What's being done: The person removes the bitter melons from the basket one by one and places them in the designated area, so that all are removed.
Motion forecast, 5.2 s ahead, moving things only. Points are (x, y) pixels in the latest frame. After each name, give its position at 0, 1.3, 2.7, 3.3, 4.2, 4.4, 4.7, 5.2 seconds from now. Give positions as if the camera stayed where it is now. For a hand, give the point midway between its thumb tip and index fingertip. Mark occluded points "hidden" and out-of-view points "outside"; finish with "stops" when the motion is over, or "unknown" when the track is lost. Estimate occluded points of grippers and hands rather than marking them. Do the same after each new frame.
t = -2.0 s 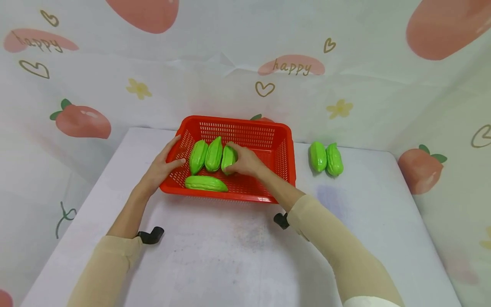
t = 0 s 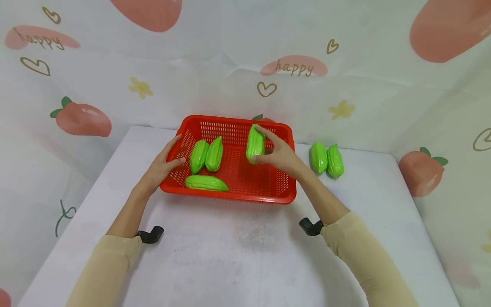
green bitter melon: (255, 144) (295, 142) (336, 154) (350, 155) (353, 159) (352, 162) (351, 162) (347, 163)
right hand: (251, 142) (292, 139) (338, 148) (353, 151) (356, 156) (355, 159) (354, 159) (351, 161)

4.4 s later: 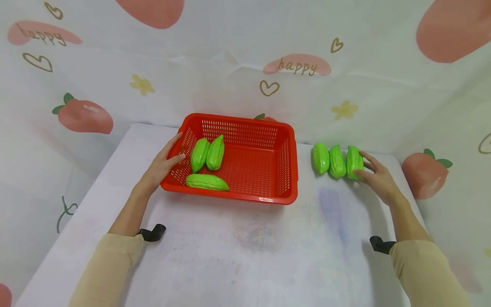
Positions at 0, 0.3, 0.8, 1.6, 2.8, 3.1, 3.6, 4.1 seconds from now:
right hand: (358, 160) (357, 161) (353, 162) (362, 161) (348, 160) (336, 160) (314, 158) (293, 157)

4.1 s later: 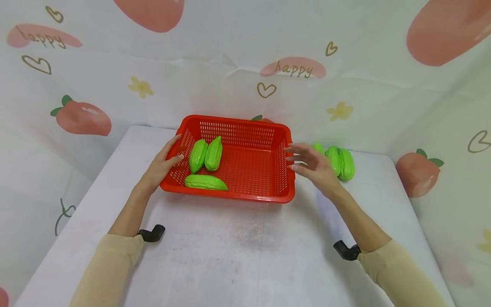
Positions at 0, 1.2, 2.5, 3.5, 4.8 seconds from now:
green bitter melon: (206, 182) (206, 182) (206, 182) (206, 182) (227, 168)
right hand: (290, 157) (230, 171) (204, 179) (203, 182) (223, 163)

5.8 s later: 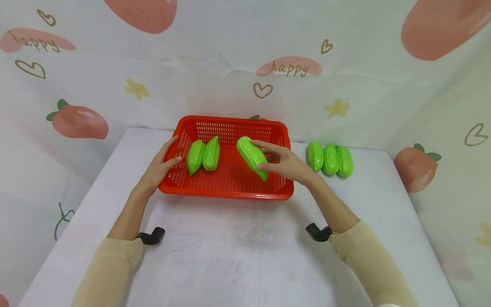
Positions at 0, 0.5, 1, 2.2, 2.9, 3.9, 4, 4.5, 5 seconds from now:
green bitter melon: (252, 158) (272, 157) (288, 159) (322, 179) (323, 191) stops
right hand: (252, 154) (273, 153) (291, 155) (325, 175) (326, 188) (324, 187) (324, 187) (325, 186) (331, 182)

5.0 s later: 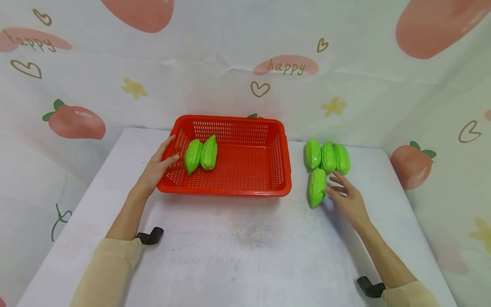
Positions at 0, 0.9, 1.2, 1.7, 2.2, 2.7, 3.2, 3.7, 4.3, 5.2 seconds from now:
right hand: (328, 180) (320, 157) (304, 148) (276, 142) (247, 139) (229, 139) (220, 142) (212, 147) (206, 153) (204, 154)

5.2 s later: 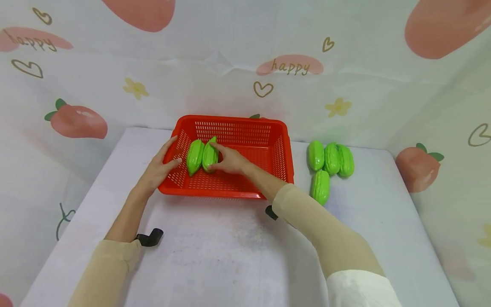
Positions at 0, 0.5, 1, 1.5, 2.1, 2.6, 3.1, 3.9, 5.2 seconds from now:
green bitter melon: (209, 155) (208, 158) (216, 155) (227, 151) (239, 150) (254, 151) (268, 154) (300, 161) (341, 183)
right hand: (205, 155) (203, 156) (212, 154) (222, 150) (236, 150) (252, 150) (268, 153) (302, 159) (345, 180)

